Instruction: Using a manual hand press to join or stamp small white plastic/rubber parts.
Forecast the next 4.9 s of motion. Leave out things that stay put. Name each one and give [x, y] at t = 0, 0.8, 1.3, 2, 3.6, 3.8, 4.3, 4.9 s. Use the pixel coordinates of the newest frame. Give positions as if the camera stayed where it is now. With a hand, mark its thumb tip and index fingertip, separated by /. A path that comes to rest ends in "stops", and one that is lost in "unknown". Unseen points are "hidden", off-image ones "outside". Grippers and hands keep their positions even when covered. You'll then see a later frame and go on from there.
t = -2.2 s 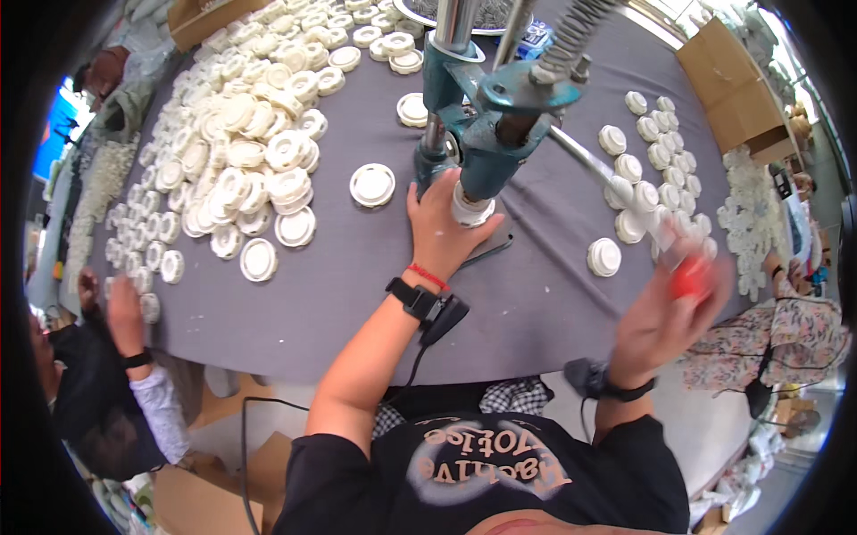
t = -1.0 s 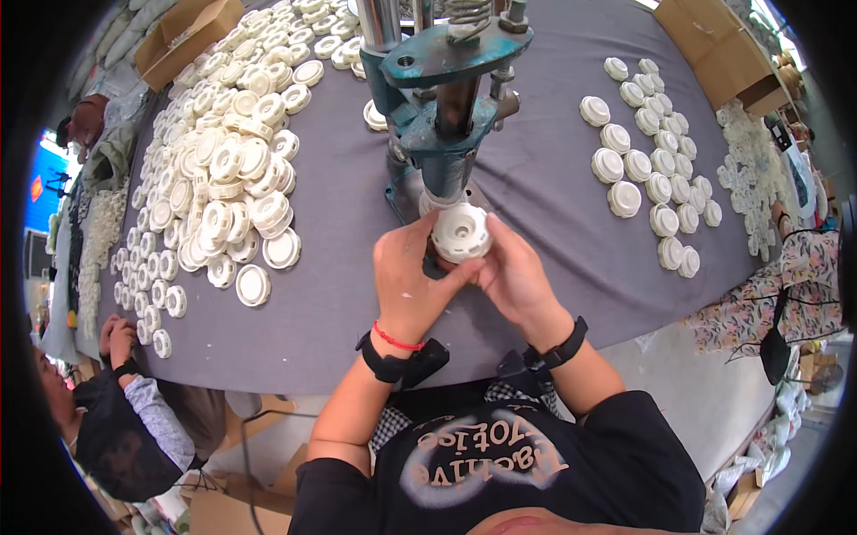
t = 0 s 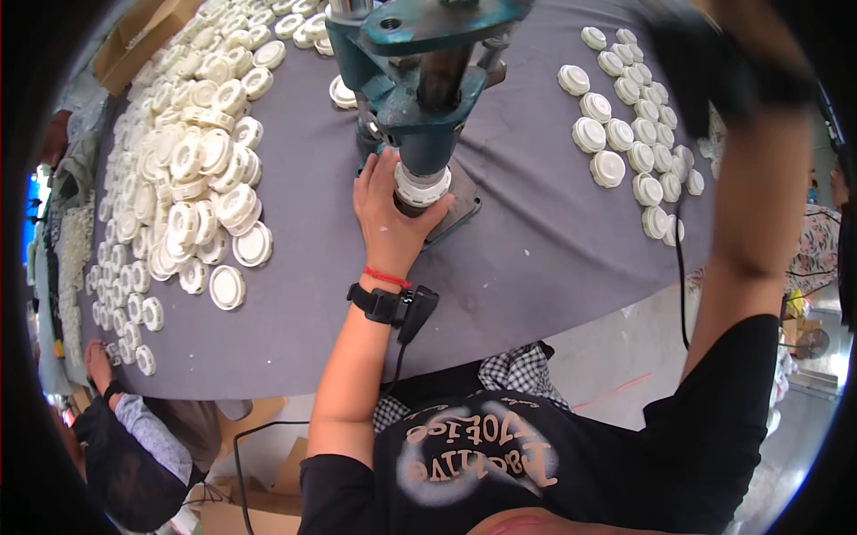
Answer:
metal press lever with red knob: hidden [570, 207] outside outside [688, 117] [578, 226] [558, 220] [572, 262]
round white plastic cap: [422, 185] [424, 211] [385, 233] hidden hidden hidden hidden hidden
round white plastic cap: [608, 169] [608, 169] [608, 169] [542, 217] [437, 205] [441, 206] [439, 205] [441, 223]
left hand: [450, 199]/[406, 151] [451, 219]/[402, 177] [395, 233]/[350, 191] [454, 290]/[426, 246] [437, 238]/[427, 175] [448, 243]/[430, 163] [458, 237]/[428, 168] [453, 255]/[435, 189]

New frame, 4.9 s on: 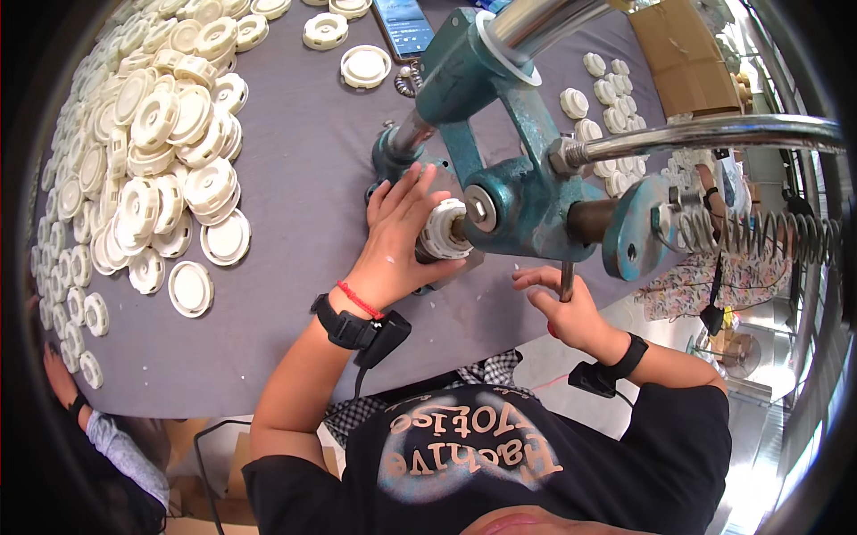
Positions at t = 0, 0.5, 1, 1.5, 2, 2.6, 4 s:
metal press lever with red knob: [566, 278] [564, 289] [564, 276] [649, 80] [658, 78] [658, 78] [642, 53]
round white plastic cap: [539, 142] [539, 142] hidden hidden hidden [486, 263] [435, 218]
left hand: [454, 261]/[447, 195] [459, 268]/[447, 182] [459, 263]/[442, 195] [451, 255]/[434, 197] [386, 142]/[349, 88] [492, 292]/[477, 247] [457, 236]/[433, 183]
right hand: [534, 297]/[520, 288] [529, 285]/[519, 268] [578, 297]/[578, 273] [700, 71]/[682, 22] [523, 189]/[526, 164] [493, 254]/[476, 225] [744, 33]/[734, 17]

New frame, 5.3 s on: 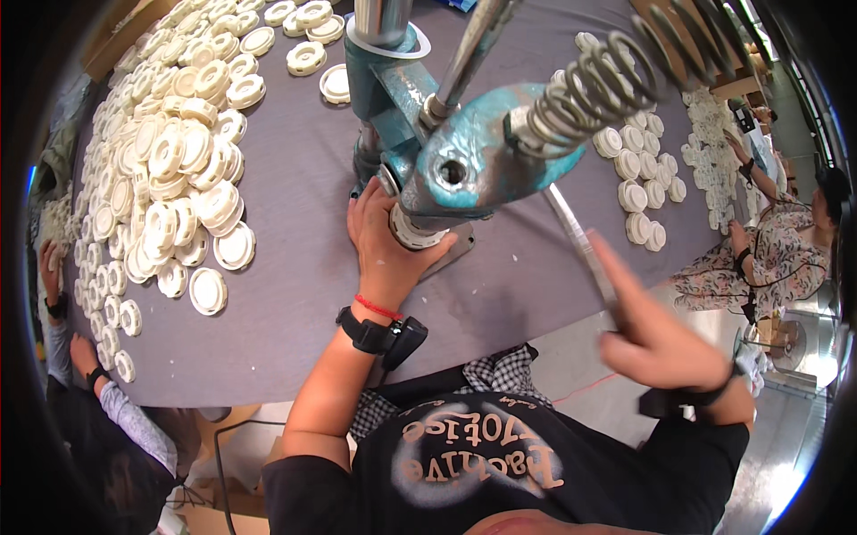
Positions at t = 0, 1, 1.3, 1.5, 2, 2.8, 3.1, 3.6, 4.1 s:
metal press lever with red knob: [583, 247] outside outside outside outside [570, 192] [574, 243] [582, 220] outside
round white plastic cap: [418, 227] [373, 253] [252, 123] [293, 75] hidden hidden hidden hidden hidden
round white plastic cap: hidden hidden [540, 154] [465, 258] [429, 220] [429, 208] [441, 209] [426, 214] [358, 239]
left hand: [460, 236]/[414, 194] [387, 260]/[356, 209] [308, 153]/[237, 119] [458, 275]/[419, 230] [453, 237]/[411, 177] [459, 221]/[413, 176] [469, 230]/[413, 176] [453, 226]/[407, 177] [379, 248]/[341, 197]
right hand: [612, 339]/[604, 235] [573, 71]/[595, 56] [545, 165]/[544, 136] [499, 244]/[473, 222] [465, 206]/[451, 186] [777, 85]/[761, 31] [557, 295]/[560, 220] [634, 342]/[638, 306] [551, 55]/[573, 33]

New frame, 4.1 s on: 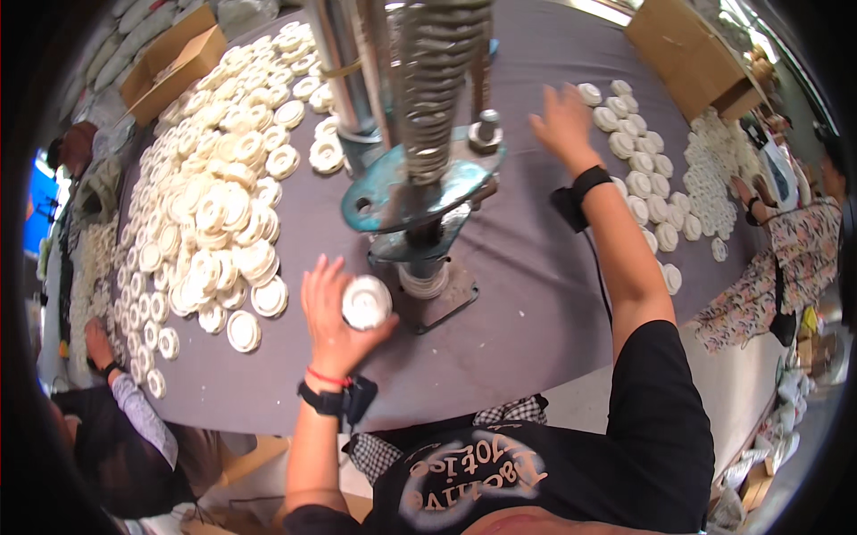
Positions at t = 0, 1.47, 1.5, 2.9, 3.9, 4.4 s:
metal press lever with red knob: [479, 74] [479, 74] [479, 74] [515, 274] [461, 98] [461, 98]
round white plastic cap: hidden [428, 294] [427, 285] [432, 269] [330, 258] hidden
round white plastic cap: [639, 240] [639, 240] [639, 240] [639, 240] [639, 240] [510, 287]
left hand: [385, 310]/[349, 267] [465, 314]/[370, 243] [464, 306]/[372, 234] [463, 295]/[403, 228] [335, 253]/[288, 213] [385, 309]/[353, 280]
right hand: [531, 117]/[548, 91] [464, 273]/[443, 264] [464, 269]/[443, 261] [509, 299]/[512, 249] [585, 232]/[609, 199] [512, 305]/[520, 265]

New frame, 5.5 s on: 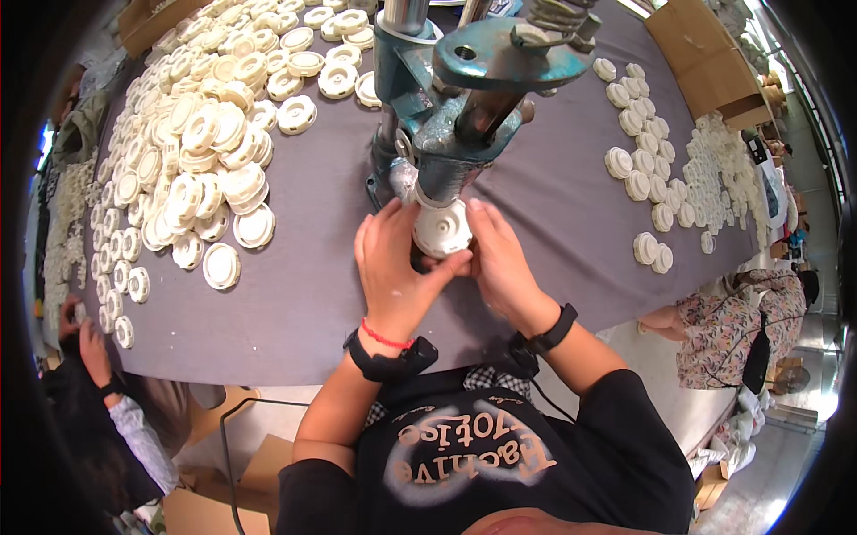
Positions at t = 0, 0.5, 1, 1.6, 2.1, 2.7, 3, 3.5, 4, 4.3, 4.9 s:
metal press lever with red knob: [547, 23] [547, 23] [545, 125] [537, 202] [562, 16] [562, 16] hidden hidden hidden [649, 53] [547, 203]
round white plastic cap: [442, 229] [431, 209] [429, 203] [432, 207] [413, 196] [296, 141] [295, 183] stops
round white plastic cap: [645, 247] [645, 247] [645, 247] [645, 247] [645, 247] [593, 242] [542, 247] [433, 206] stops
left hand: [463, 259]/[421, 203] [453, 227]/[416, 175] [457, 217]/[410, 172] [463, 229]/[415, 174] [435, 207]/[397, 166] [323, 156]/[249, 129] [441, 260]/[398, 210] [444, 220]/[408, 169] [462, 220]/[416, 175] [464, 216]/[413, 170] [454, 220]/[411, 171]
right hand: [471, 201]/[437, 211] [511, 137]/[510, 123] unknown

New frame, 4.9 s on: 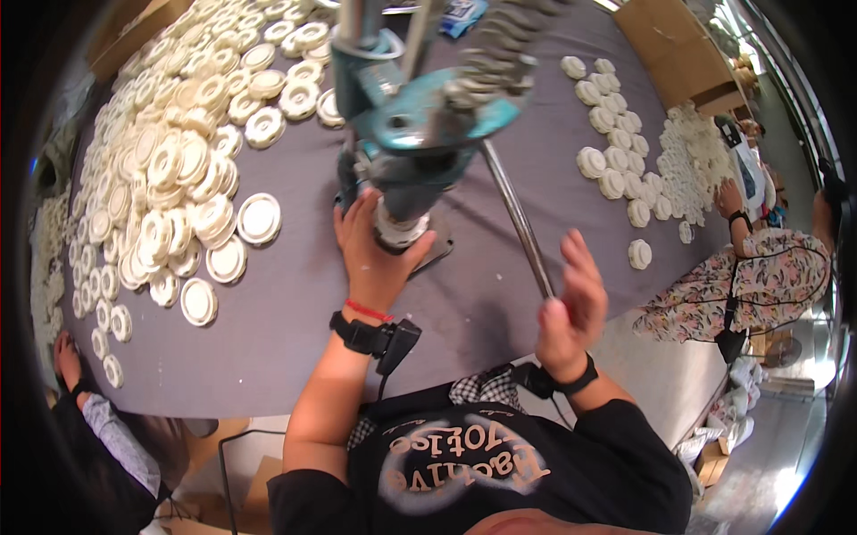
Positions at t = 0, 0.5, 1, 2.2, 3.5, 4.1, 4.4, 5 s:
metal press lever with red knob: [518, 221] [505, 14] [505, 14] hidden [548, 7] [483, 9] [483, 9] hidden
round white plastic cap: [400, 226] [400, 221] [343, 217] [270, 156] [270, 156] hidden hidden hidden
round white plastic cap: [591, 163] [591, 163] [500, 222] [416, 216] [391, 210] hidden hidden hidden
round white plastic cap: [609, 68] [609, 68] [609, 68] [609, 68] [609, 68] [609, 68] [609, 68] [588, 61]
left hand: [427, 238]/[380, 193] [420, 232]/[380, 195] [359, 223]/[305, 177] [435, 232]/[394, 183] [416, 222]/[372, 178] [418, 344]/[410, 305] [418, 342]/[417, 311] [398, 381]/[414, 354]
right hand: [544, 298]/[565, 256] [523, 97]/[521, 68] [501, 229]/[501, 197] unknown

